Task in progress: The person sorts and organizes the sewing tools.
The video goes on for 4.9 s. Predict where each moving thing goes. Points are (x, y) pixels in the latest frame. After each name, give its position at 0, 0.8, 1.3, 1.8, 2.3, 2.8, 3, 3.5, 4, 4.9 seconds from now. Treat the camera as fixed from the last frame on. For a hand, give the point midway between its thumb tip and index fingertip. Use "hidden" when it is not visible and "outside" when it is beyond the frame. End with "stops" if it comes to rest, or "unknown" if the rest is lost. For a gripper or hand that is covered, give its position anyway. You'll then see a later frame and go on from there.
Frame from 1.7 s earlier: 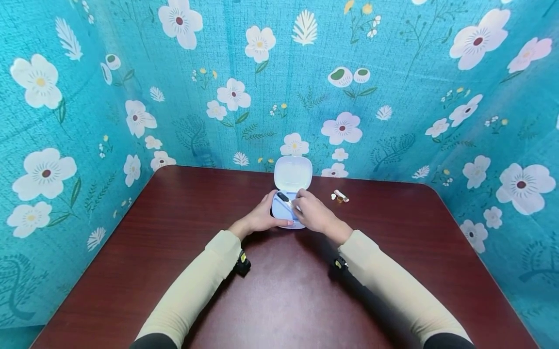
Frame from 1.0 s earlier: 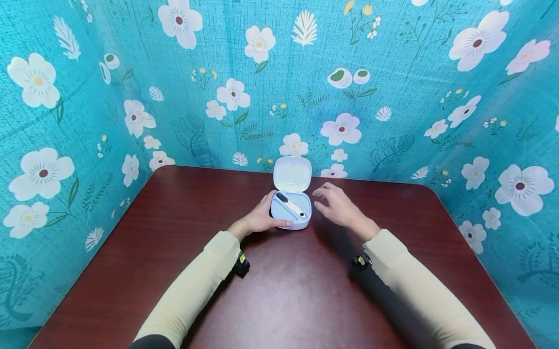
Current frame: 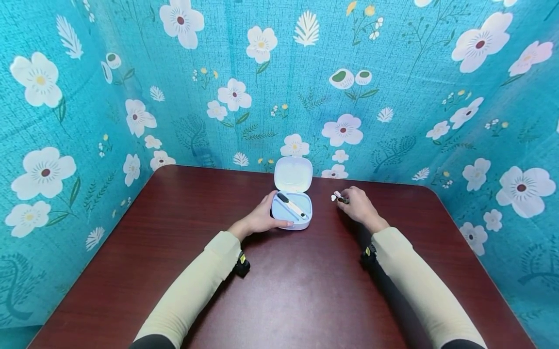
small brass thimble: hidden hidden hidden (333, 206) (321, 204) (308, 199) (303, 197) (297, 197) stops
right hand: (345, 200) (344, 202) (341, 204) (338, 206) (326, 203) (312, 198) (307, 197) (301, 196) (300, 199) (327, 197)

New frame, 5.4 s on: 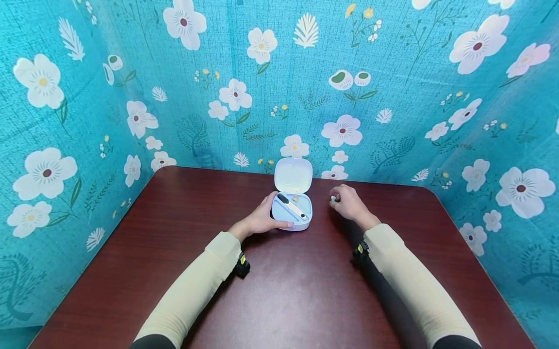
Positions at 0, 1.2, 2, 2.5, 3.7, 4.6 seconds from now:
small silver needle threader: (333, 199) (331, 199) (327, 201) (327, 206) (312, 199) (306, 194)
right hand: (336, 198) (335, 197) (333, 200) (331, 204) (316, 194) (312, 195)

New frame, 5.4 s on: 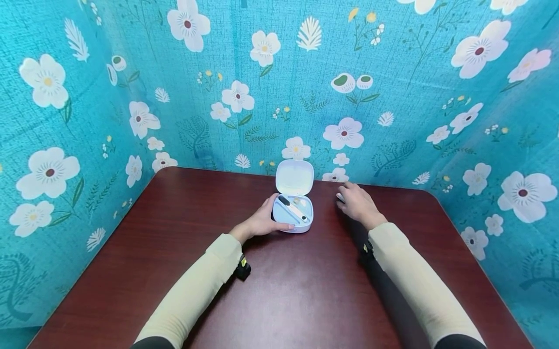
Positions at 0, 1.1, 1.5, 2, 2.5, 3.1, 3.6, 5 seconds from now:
small white-capped needle tube: hidden (336, 201) (327, 201) (315, 201) (293, 207) (281, 211) (283, 215) (283, 215)
left hand: (292, 209) (292, 210) (292, 209) (292, 209) (292, 209) (290, 208) (283, 194) (285, 177)
right hand: (344, 198) (342, 201) (332, 201) (320, 203) (299, 207) (287, 213) (312, 190) (316, 175)

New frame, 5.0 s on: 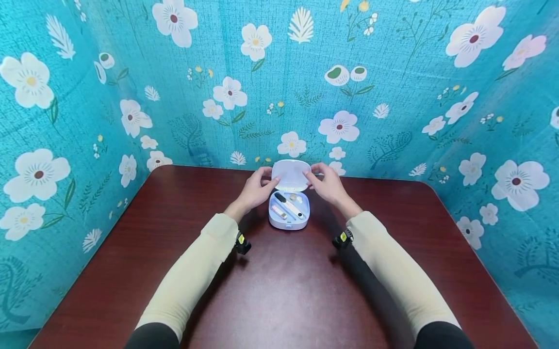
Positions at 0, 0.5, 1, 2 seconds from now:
pale blue hinged sewing case: (290, 193) (290, 196) (290, 200) (289, 207)
left hand: (281, 173) (279, 174) (281, 180) (287, 201)
right hand: (311, 170) (312, 173) (307, 181) (305, 203)

